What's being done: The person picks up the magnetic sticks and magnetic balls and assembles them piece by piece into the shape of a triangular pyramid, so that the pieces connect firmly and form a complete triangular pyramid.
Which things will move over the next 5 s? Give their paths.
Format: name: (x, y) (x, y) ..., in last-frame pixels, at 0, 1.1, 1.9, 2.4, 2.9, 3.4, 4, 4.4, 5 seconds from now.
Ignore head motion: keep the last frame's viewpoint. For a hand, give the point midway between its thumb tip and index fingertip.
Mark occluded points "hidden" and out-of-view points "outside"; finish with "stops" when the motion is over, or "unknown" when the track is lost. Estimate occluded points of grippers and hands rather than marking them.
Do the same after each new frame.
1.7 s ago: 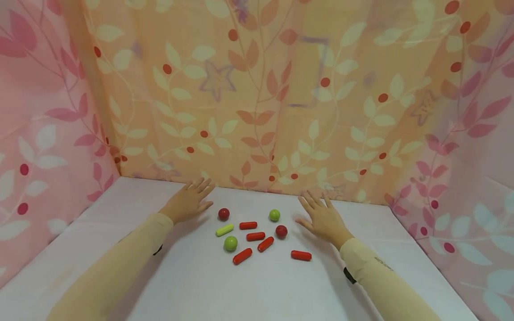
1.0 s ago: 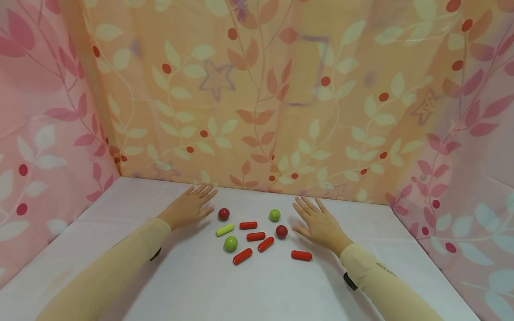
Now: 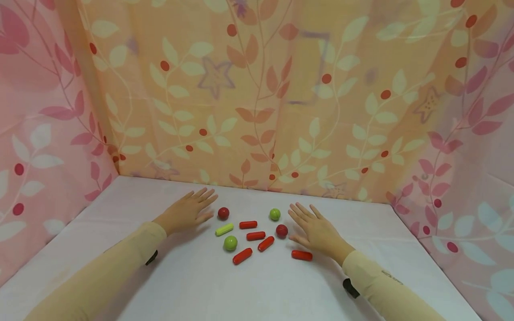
left hand: (211, 207) (214, 213) (216, 211) (221, 211) (223, 209) (224, 210) (222, 213) stops
right hand: (289, 226) (287, 220) (287, 219) (285, 219) (279, 220) (273, 226) stops

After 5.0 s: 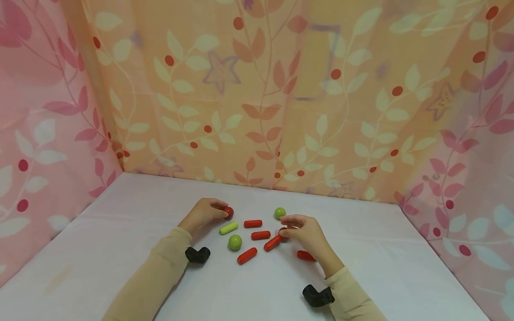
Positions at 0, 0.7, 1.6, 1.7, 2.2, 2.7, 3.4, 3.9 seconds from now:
red magnetic ball: (228, 213) (228, 213) (227, 214) (227, 214) (229, 211) (239, 213) (246, 217) (249, 221)
red magnetic stick: (260, 235) (260, 235) (260, 236) (260, 236) (264, 227) stops
left hand: (226, 212) (226, 212) (226, 213) (226, 213) (227, 209) (237, 212) (245, 217) (248, 219)
right hand: (279, 226) (266, 227) (259, 236) (259, 237) (263, 229) stops

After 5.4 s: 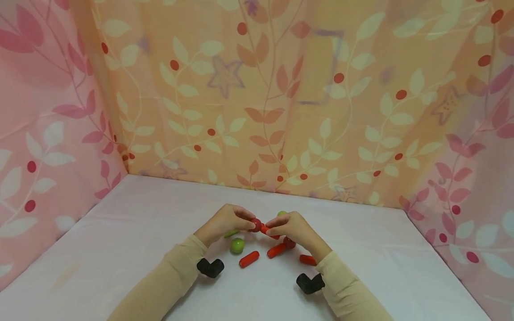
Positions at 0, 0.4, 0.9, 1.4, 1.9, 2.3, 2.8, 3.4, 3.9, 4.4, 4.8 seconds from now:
red magnetic ball: (255, 226) (257, 227) (258, 225) (260, 228) (261, 227) (261, 227) (262, 226) (263, 225) (264, 223) stops
lime green magnetic stick: (231, 234) (231, 234) (231, 234) (231, 234) (231, 234) (231, 234) (231, 231) (231, 231) (235, 223) (242, 223) (247, 226)
left hand: (254, 224) (255, 224) (256, 225) (257, 227) (246, 219) (235, 223) (229, 231) (228, 233) (231, 226) (239, 225) (244, 229)

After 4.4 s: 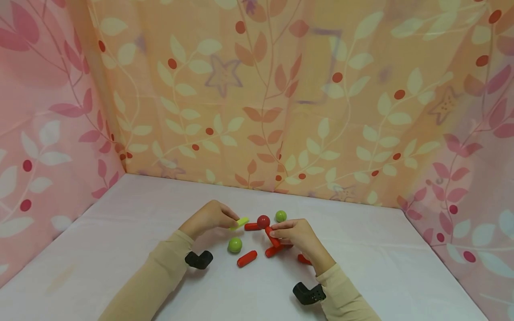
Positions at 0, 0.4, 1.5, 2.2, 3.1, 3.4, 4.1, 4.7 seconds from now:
red magnetic ball: (263, 222) (264, 222) (266, 225) (268, 230) (270, 228) (272, 227) (275, 224) (276, 224)
red magnetic stick: (272, 237) (273, 237) (273, 242) (275, 248) (275, 246) (276, 244) (278, 242) (279, 241)
lime green magnetic stick: (239, 223) (245, 226) (251, 229) (253, 233) (255, 232) (256, 229) (258, 226) (260, 224)
left hand: (237, 225) (242, 228) (247, 233) (249, 236) (251, 233) (245, 232) (236, 242) (236, 244)
right hand: (270, 232) (270, 231) (269, 229) (269, 229) (270, 227) (272, 226) (275, 225) (277, 223)

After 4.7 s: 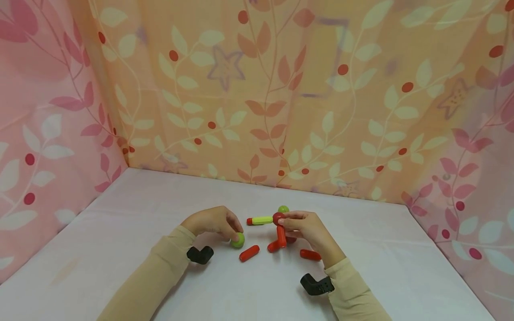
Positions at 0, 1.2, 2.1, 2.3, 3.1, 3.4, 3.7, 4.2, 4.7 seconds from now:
red magnetic ball: (279, 219) (278, 221) (285, 221) (287, 220) (296, 251) (300, 261) (300, 265) (295, 262) (293, 263)
red magnetic stick: (282, 237) (282, 238) (285, 239) (287, 238) (295, 273) (298, 283) (298, 287) (293, 283) (289, 284)
lime green magnetic stick: (263, 220) (262, 222) (268, 222) (270, 221) (278, 251) (282, 259) (282, 262) (278, 260) (275, 260)
lime green magnetic ball: (238, 240) (245, 224) (251, 223) (253, 222) (259, 250) (263, 257) (264, 260) (260, 258) (257, 256)
left hand: (238, 239) (245, 224) (251, 222) (253, 222) (260, 250) (265, 257) (265, 259) (260, 258) (258, 257)
right hand: (279, 219) (278, 220) (284, 221) (286, 221) (295, 254) (299, 264) (300, 267) (296, 265) (293, 266)

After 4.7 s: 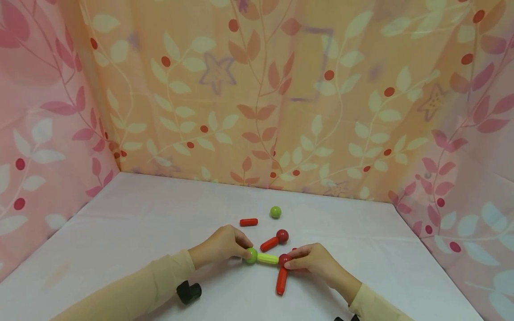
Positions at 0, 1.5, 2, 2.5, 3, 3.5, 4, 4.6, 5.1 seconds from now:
red magnetic stick: hidden (238, 247) (234, 222) (234, 215) stops
red magnetic stick: (295, 250) (302, 253) (302, 249) (293, 225) (292, 223) stops
left hand: (251, 256) (233, 251) (229, 227) (230, 218) (237, 212) (260, 230) (265, 243) (268, 246) (263, 244)
right hand: (285, 264) (309, 253) (308, 249) (301, 227) (298, 227) (299, 222) (284, 231) (277, 234) (274, 234)

